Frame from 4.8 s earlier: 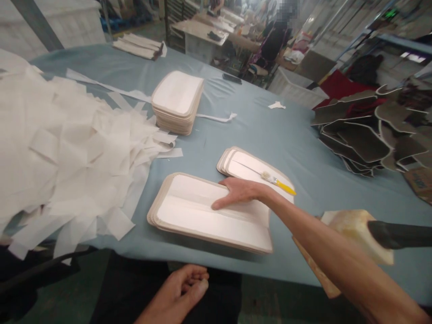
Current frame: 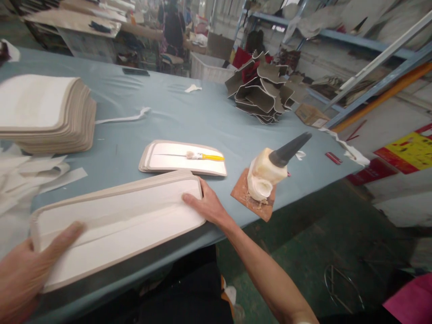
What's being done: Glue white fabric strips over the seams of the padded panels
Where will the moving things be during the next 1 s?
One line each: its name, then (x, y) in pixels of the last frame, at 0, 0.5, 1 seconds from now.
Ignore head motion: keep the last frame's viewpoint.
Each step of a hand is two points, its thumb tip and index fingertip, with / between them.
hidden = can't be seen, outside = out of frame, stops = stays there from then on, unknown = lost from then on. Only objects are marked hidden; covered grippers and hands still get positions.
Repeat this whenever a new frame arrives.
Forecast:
stack of white padded panels: (125, 229) (126, 227) (133, 223)
right hand: (181, 195)/(189, 177) (192, 190)/(185, 177) (184, 189)/(179, 176)

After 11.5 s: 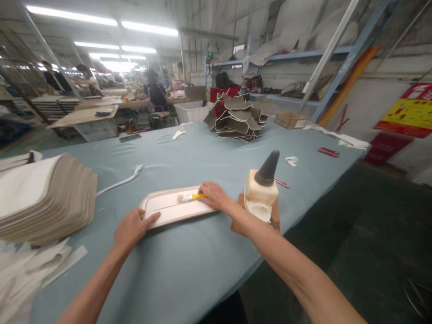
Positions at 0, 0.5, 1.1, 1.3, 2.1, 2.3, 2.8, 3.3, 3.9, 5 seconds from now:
yellow-handled glue brush: (192, 197) (201, 188) (213, 179) (208, 216) (125, 306) (103, 314) outside (157, 271) (202, 245) outside
white padded panel with beige edge: (180, 204) (178, 204) (179, 210) (156, 279) (132, 308) (134, 302) (128, 310) (133, 300) (142, 290) (122, 309)
right hand: (199, 197)/(199, 195) (205, 192)/(205, 190) (215, 186)/(218, 184) (210, 223)/(215, 216) (140, 281)/(152, 285) (110, 291)/(124, 296) (90, 304)/(103, 312) (159, 255)/(167, 262) (201, 231)/(207, 241) (84, 309)/outside

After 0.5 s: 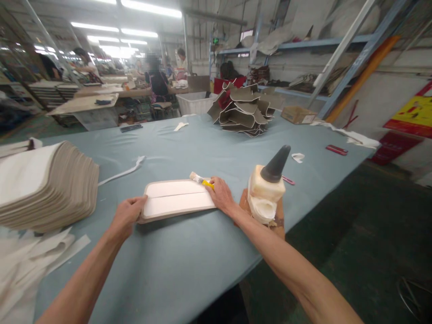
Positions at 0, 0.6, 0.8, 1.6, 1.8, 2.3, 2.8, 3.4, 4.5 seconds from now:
yellow-handled glue brush: (204, 182) (218, 173) (213, 212) (129, 299) (106, 305) (87, 319) (160, 264) (206, 239) (86, 318)
white padded panel with beige edge: (180, 197) (182, 204) (159, 271) (136, 299) (137, 292) (132, 300) (136, 291) (145, 281) (126, 299)
right hand: (208, 186)/(208, 184) (220, 180)/(222, 178) (215, 218)/(220, 211) (144, 275)/(155, 279) (113, 283)/(127, 288) (93, 294)/(107, 302) (162, 248)/(170, 255) (205, 226)/(211, 236) (87, 299)/(102, 314)

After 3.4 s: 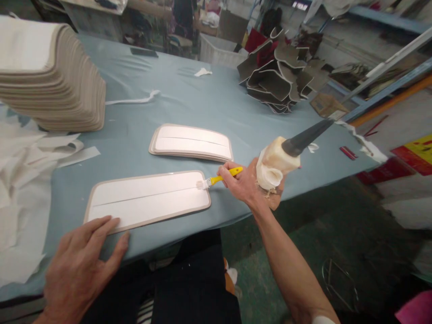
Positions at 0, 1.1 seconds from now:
yellow-handled glue brush: (219, 178) (115, 200)
white padded panel with beige edge: (150, 198) (134, 204)
right hand: (219, 168)/(221, 178) (103, 189)/(117, 205)

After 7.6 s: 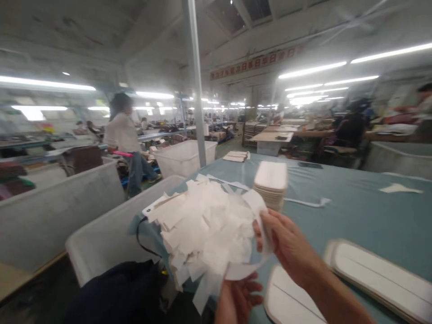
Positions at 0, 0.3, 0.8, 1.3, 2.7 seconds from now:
white padded panel with beige edge: (297, 302) (297, 302) (297, 302) (297, 302) (302, 264)
white fabric strip: (263, 243) (290, 298) outside outside outside
left hand: (230, 261)/(245, 269) (261, 290)/(273, 283) outside outside (288, 323)/(292, 314)
right hand: (252, 208)/(253, 221) (284, 246)/(275, 252) (325, 294)/(320, 308) (295, 288)/(310, 308) (290, 286)/(304, 302)

